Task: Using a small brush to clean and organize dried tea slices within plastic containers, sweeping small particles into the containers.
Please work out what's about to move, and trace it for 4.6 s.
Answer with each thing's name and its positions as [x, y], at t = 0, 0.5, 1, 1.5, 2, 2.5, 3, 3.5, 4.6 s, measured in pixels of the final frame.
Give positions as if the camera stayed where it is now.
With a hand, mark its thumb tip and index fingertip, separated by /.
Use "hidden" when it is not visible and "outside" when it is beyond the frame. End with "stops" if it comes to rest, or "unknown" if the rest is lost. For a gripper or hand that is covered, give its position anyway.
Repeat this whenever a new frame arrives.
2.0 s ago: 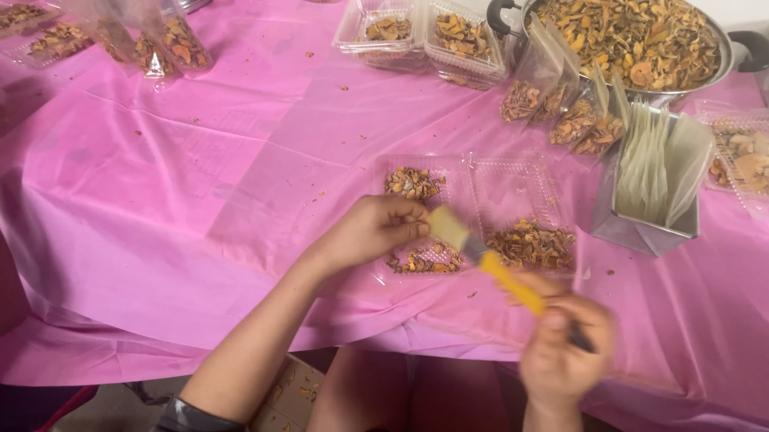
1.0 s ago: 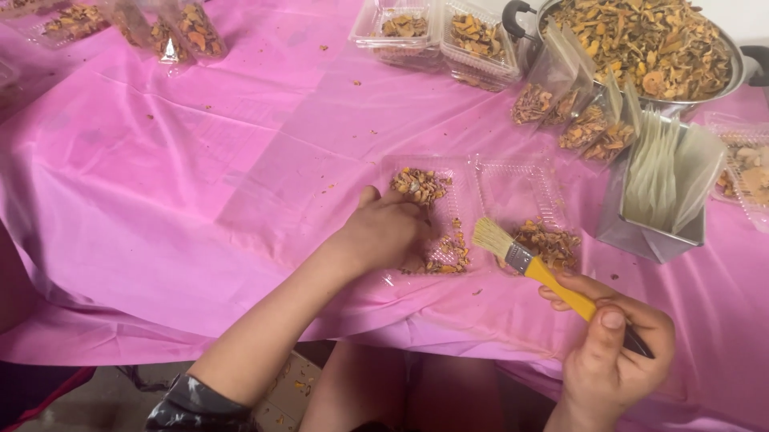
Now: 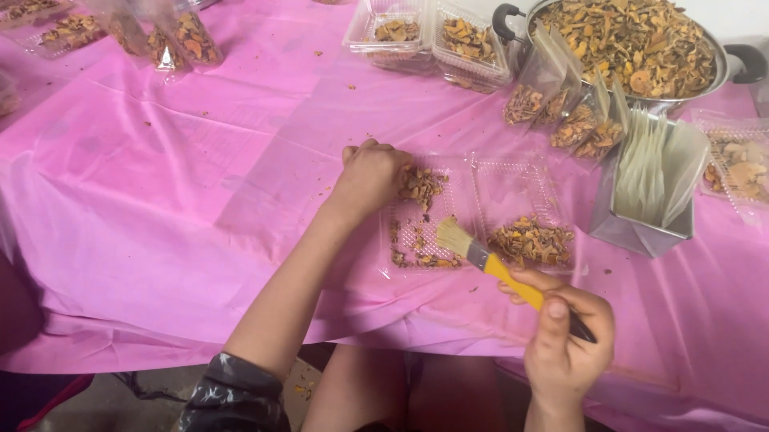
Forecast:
small yellow-handled brush: [499, 269] [479, 238] [475, 250] [459, 251] [460, 233] [429, 231] [438, 234] [455, 225] [465, 223]
open clear clamshell container with tea slices: [477, 214] [477, 214] [477, 214] [476, 219] [478, 209] [468, 208] [461, 209] [457, 210] [465, 217]
left hand: [386, 176]/[400, 178] [403, 227]/[403, 214] [389, 253]/[395, 263] [390, 248]/[379, 225] [382, 209]/[382, 193] [390, 216]/[381, 197] [391, 221]/[386, 203] [387, 221]/[385, 207] [383, 217]/[383, 205]
right hand: [556, 304]/[553, 294] [497, 269]/[496, 258] [499, 278]/[495, 271] [485, 284]/[483, 276] [490, 267]/[485, 260] [448, 255]/[442, 244] [478, 227]/[461, 236] [465, 223]/[464, 235] [436, 210]/[446, 215]

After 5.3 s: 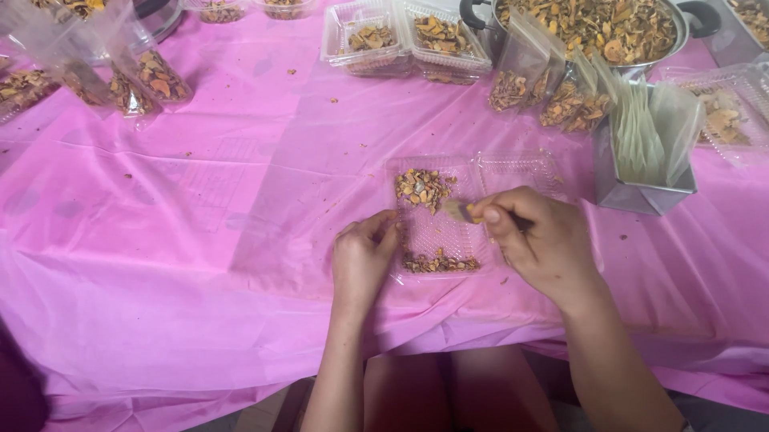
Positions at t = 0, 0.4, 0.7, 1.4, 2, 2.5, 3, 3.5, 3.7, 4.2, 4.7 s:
small yellow-handled brush: [476, 215] [482, 232] [453, 254] [520, 254] [525, 260] [499, 270] [580, 270] [565, 263] [512, 273] [548, 268] [520, 253]
open clear clamshell container with tea slices: [483, 214] [485, 215] [486, 217] [549, 239] stops
small tan dried tea slice: hidden hidden hidden hidden [432, 254] [426, 223] hidden hidden hidden hidden hidden
bright orange dried tea slice: hidden hidden hidden hidden hidden hidden hidden [458, 242] [448, 214] hidden hidden
left hand: [397, 227]/[393, 214] [396, 227]/[393, 215] [395, 227]/[393, 214] [413, 271]/[427, 266] [418, 257]/[439, 248] [421, 223]/[435, 218] [451, 283]/[456, 265] [446, 241]/[438, 252] [441, 219]/[444, 216] [405, 205]/[414, 187] [402, 241]/[401, 207]
right hand: [485, 205]/[486, 220] [473, 220]/[486, 226] [442, 233]/[456, 238] [571, 244]/[550, 257] [594, 258]/[565, 261] [549, 281]/[529, 285] [682, 286]/[661, 293] [671, 291]/[646, 293] [574, 288]/[554, 291] [630, 293]/[610, 291] [584, 269]/[562, 271]

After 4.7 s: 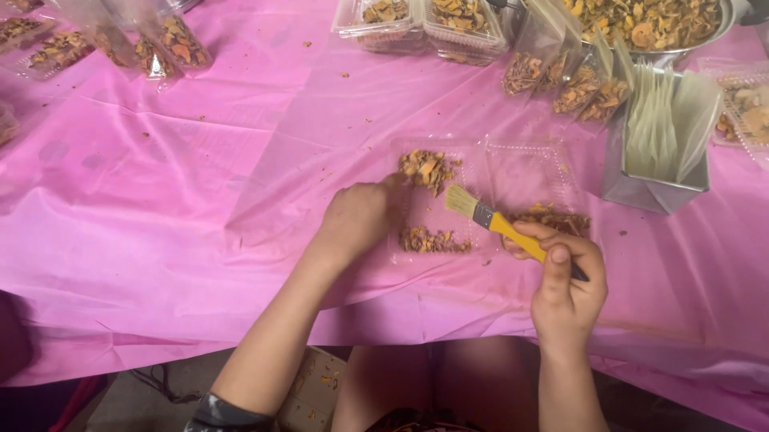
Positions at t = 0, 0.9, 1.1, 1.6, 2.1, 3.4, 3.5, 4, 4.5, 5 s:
small yellow-handled brush: [502, 226] [482, 215] [483, 217] [508, 222] [511, 231] [494, 222] [493, 223] [508, 225] [519, 225] [552, 238]
left hand: [397, 211]/[400, 179] [418, 225]/[414, 216] [415, 224]/[417, 220] [440, 187]/[444, 186] [441, 185]/[445, 184] [431, 245]/[448, 240] [433, 245]/[445, 241] [439, 190]/[444, 196] [446, 185]/[457, 178] [436, 140]/[427, 151]
right hand: [563, 245]/[543, 247] [519, 247]/[509, 241] [524, 248]/[513, 242] [570, 278]/[557, 265] [576, 271]/[561, 267] [545, 246]/[532, 245] [544, 247]/[529, 246] [561, 279]/[549, 267] [567, 283]/[558, 271] [608, 284]/[599, 276]

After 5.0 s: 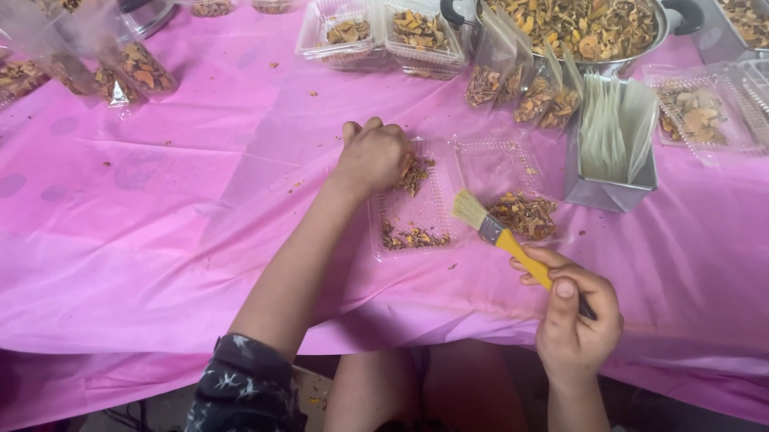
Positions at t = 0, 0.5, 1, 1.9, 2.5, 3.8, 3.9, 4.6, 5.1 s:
small yellow-handled brush: [509, 244] [474, 210] [459, 205] [492, 228] [434, 228] [451, 239] [459, 226] [447, 208] [422, 229]
left hand: [401, 154]/[393, 165] [406, 250]/[430, 228] [419, 246]/[419, 243] [391, 169]/[418, 156] [379, 215]/[374, 189] [372, 211]/[381, 200] stops
right hand: [562, 285]/[555, 277] [523, 238]/[511, 232] [506, 222]/[495, 221] [545, 274]/[535, 266] [458, 243]/[459, 233] [473, 237]/[485, 217] [482, 222]/[474, 221] [433, 199]/[435, 181] [422, 202]/[427, 186]

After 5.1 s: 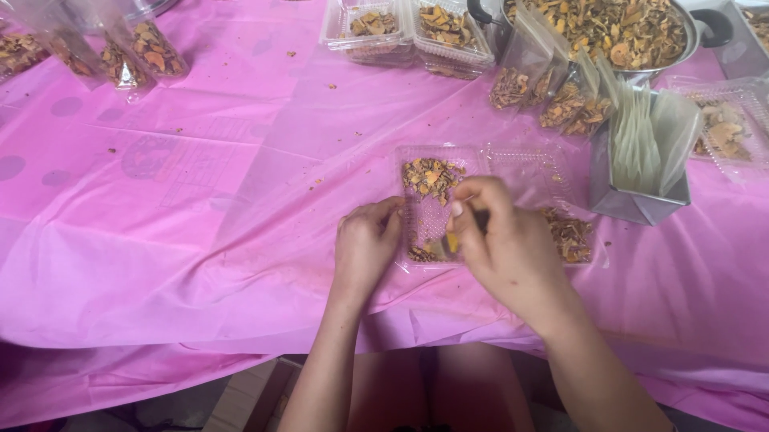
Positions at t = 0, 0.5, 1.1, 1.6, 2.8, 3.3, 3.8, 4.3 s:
small yellow-handled brush: [454, 239] [454, 213] [486, 223] [467, 230] [495, 265] [534, 259] [474, 232] [473, 236]
left hand: [394, 217]/[403, 202] [400, 215]/[402, 203] [401, 224]/[396, 198] [410, 247]/[423, 215] [419, 224]/[429, 225] [406, 191]/[399, 189] [409, 238]/[406, 228] [403, 251]/[399, 242]
right hand: [457, 210]/[460, 193] [460, 201]/[462, 189] [538, 242]/[528, 235] [492, 272]/[488, 258] [557, 310]/[547, 298] [597, 299]/[589, 287] [498, 269]/[492, 260] [496, 272]/[490, 262]

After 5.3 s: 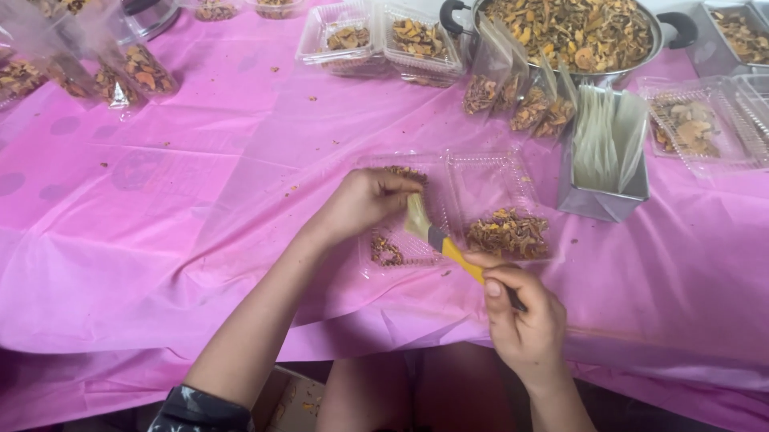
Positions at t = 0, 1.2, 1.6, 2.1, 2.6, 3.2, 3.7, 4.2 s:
small yellow-handled brush: [453, 251] [446, 233] [445, 233] [443, 235] [448, 233] [441, 236] stops
left hand: [405, 200]/[422, 188] [384, 250]/[379, 240] [389, 223]/[387, 218] [397, 247]/[391, 243] [392, 251]/[386, 252] [377, 244]/[372, 244] [385, 250]/[417, 246] [391, 260]/[398, 264]
right hand: [490, 286]/[487, 279] [460, 256]/[461, 248] [447, 266]/[448, 260] [444, 267]/[442, 262] [456, 265]/[455, 256] [443, 262]/[447, 245] [451, 257]/[456, 239] [451, 257]/[455, 243]

